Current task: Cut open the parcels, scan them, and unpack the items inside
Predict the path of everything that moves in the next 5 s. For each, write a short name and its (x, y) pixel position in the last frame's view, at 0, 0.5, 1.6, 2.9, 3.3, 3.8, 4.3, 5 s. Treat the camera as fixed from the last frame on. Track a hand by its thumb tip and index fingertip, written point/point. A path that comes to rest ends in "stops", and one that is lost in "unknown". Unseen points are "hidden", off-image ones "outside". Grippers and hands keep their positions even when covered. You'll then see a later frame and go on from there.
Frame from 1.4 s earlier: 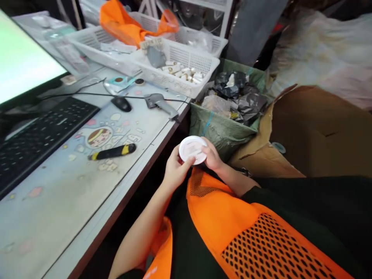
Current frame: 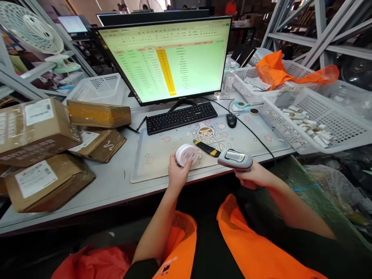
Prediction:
round white and pink container: (187, 156) (160, 170) (205, 168) (154, 164) stops
gray handheld barcode scanner: (237, 161) (243, 135) (248, 135) stops
left hand: (189, 159)/(178, 153) (163, 171)/(150, 164) (200, 175)/(195, 156) (156, 164)/(150, 167) stops
right hand: (235, 173)/(226, 159) (242, 135)/(247, 133) (208, 171)/(205, 166) (194, 119)/(197, 114) (195, 119)/(198, 115) (194, 120)/(196, 118) (195, 119)/(197, 115) (190, 118)/(193, 114)

